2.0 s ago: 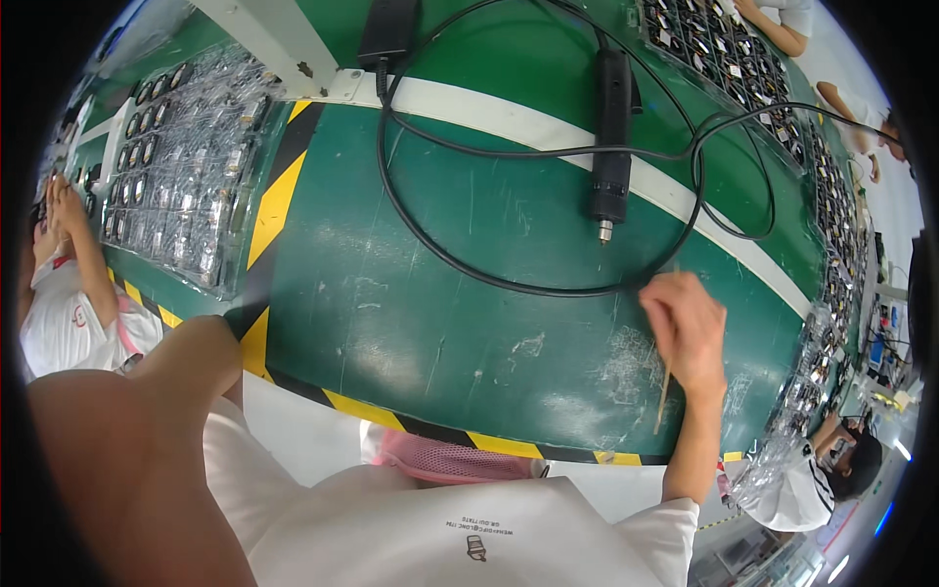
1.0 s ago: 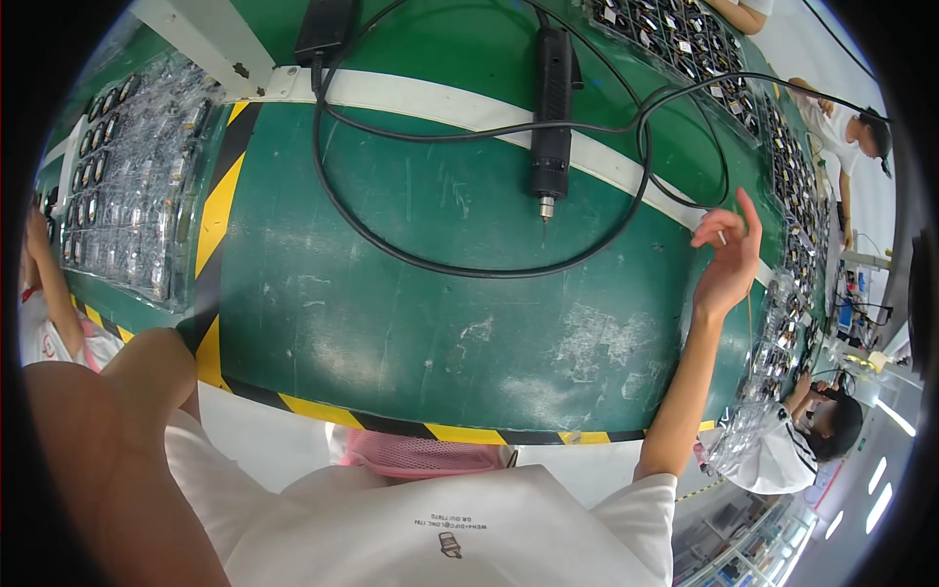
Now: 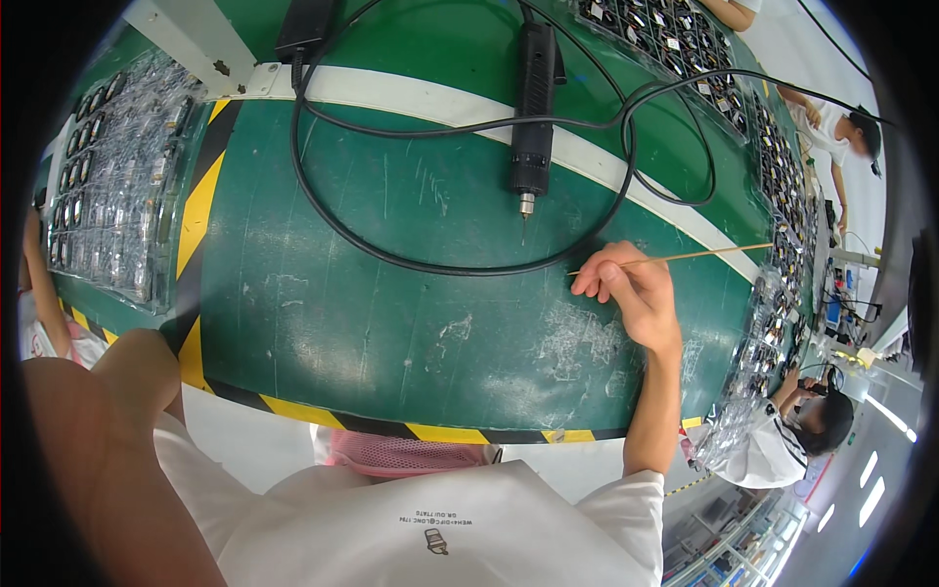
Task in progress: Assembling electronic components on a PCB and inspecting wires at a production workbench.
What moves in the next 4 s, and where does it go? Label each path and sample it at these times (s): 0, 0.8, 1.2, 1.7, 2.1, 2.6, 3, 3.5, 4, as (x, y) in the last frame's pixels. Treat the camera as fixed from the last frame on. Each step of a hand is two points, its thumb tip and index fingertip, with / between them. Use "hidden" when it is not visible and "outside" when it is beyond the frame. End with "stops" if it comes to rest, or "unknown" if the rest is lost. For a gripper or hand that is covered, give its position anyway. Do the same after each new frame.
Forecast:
thin wooden stick: (672, 257) (672, 262) (685, 284) hidden hidden hidden hidden hidden (662, 261)
left hand: outside outside outside (567, 332)/(628, 266) (676, 305)/(610, 308) (666, 352)/(586, 303) (672, 296)/(588, 299) (637, 277)/(590, 290) (625, 203)/(618, 181)
right hand: (601, 263)/(585, 274) (604, 269)/(587, 273) (606, 273)/(599, 272) (556, 286)/(566, 283) (548, 281)/(556, 270) (540, 291)/(555, 284) (540, 292)/(556, 286) (538, 298)/(545, 288) (573, 274)/(579, 271)

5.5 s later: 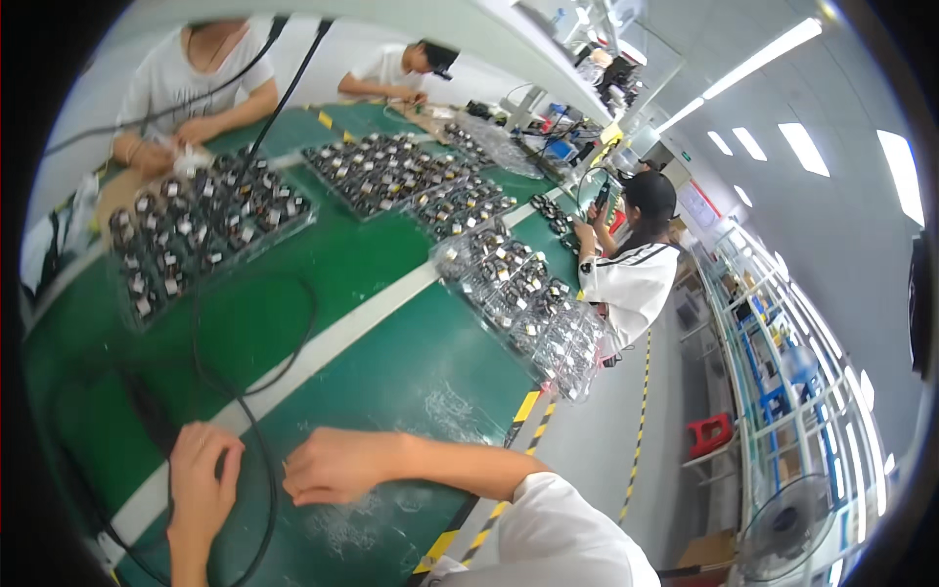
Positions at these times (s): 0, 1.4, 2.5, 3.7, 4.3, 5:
left hand: (233, 455)/(229, 453) (327, 504)/(307, 469) (327, 501)/(294, 455) (328, 504)/(296, 450) (318, 502)/(300, 479) (314, 497)/(304, 490)
right hand: (301, 508)/(310, 493) (315, 493)/(304, 485) stops

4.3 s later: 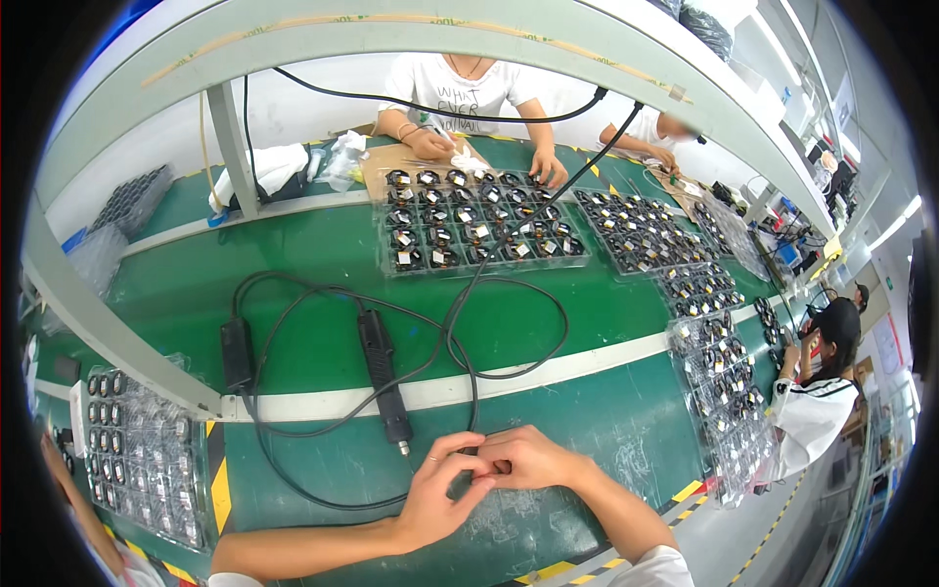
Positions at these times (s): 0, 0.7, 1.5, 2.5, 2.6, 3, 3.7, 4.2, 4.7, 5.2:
thin wooden stick: hidden (509, 468) hidden hidden (498, 434) (481, 432) (549, 415) (523, 387) (514, 387) (481, 323)
left hand: (489, 486)/(490, 461) (487, 481)/(485, 471) (486, 479)/(485, 466) (488, 481)/(490, 473) (486, 475)/(489, 465) (477, 468)/(483, 460) (462, 467)/(462, 452) (492, 484)/(487, 479) (499, 493)/(498, 488) (507, 500)/(489, 503)
right hand: (483, 483)/(482, 471) (482, 481)/(487, 469) (481, 482)/(493, 466) (484, 479)/(488, 468) (482, 477)/(487, 468) (478, 476)/(486, 465) (482, 453)/(474, 449) (496, 459)/(498, 454) (494, 466)/(498, 468) (490, 387)/(500, 415)

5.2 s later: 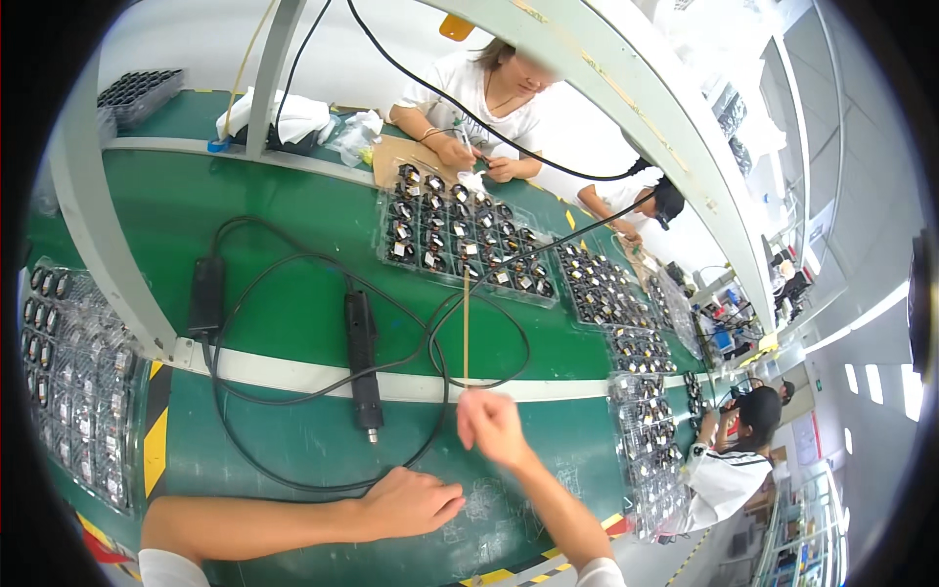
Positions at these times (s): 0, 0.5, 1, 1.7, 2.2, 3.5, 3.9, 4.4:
thin wooden stick: (467, 330) (508, 270) (442, 290) (537, 162) hidden (526, 156) (503, 203) (433, 347)
right hand: (464, 392)/(465, 420) (476, 325)/(474, 343) (447, 352)/(443, 344) (501, 222)/(494, 208) (510, 218)/(503, 206) (526, 215)/(507, 191) (493, 274)/(491, 257) (481, 401)/(470, 400)

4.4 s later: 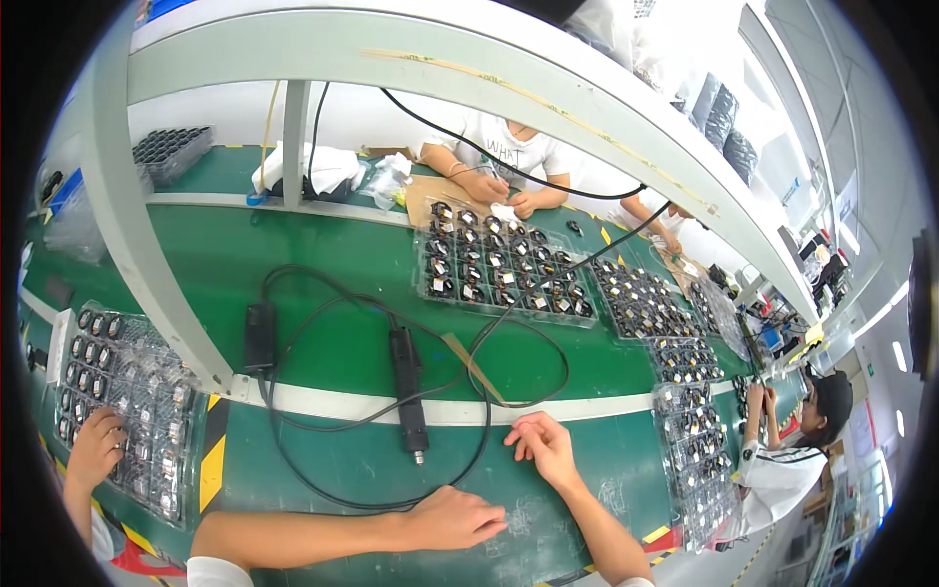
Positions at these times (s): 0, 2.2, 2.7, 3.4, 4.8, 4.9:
thin wooden stick: (480, 376) hidden hidden hidden (565, 461) (557, 462)
left hand: (502, 527)/(486, 524) (533, 519)/(535, 498) (525, 540)/(516, 531) (526, 539)/(520, 533) (486, 553)/(482, 553) (486, 553)/(483, 553)
right hand: (526, 424)/(516, 424) (591, 441)/(584, 464) (610, 412)/(597, 450) (608, 413)/(587, 450) (612, 441)/(565, 477) (608, 442)/(558, 479)

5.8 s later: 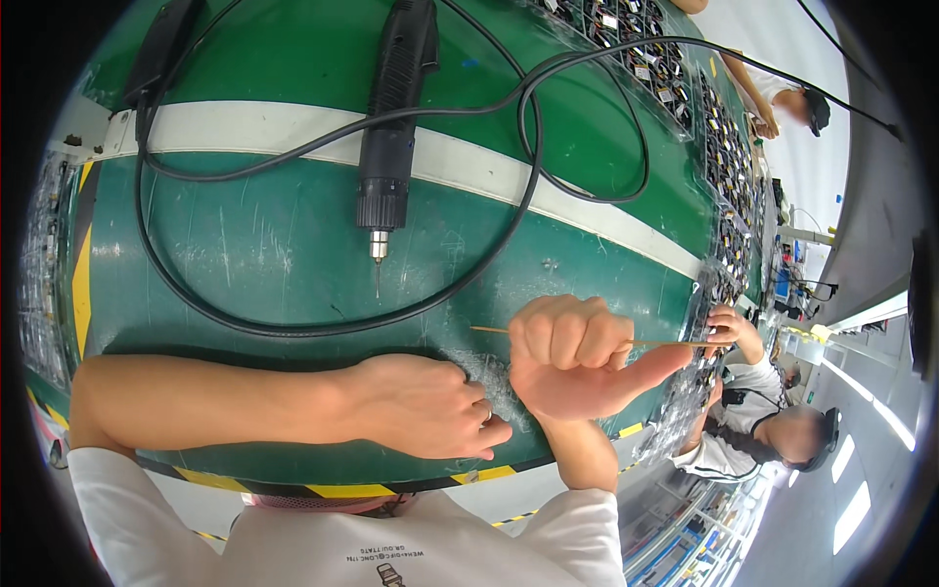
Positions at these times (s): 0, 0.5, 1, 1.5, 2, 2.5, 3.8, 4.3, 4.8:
thin wooden stick: (617, 377) (624, 411) (550, 396) (468, 376) (462, 387) (484, 379) hidden hidden (482, 260)
left hand: (478, 444)/(457, 417) (474, 419)/(463, 409) (443, 418)/(452, 395) (445, 420)/(476, 387) (456, 411)/(469, 381) (441, 410)/(443, 401) (529, 409)/(523, 401) (511, 337)/(485, 340) (284, 417)/(310, 384)

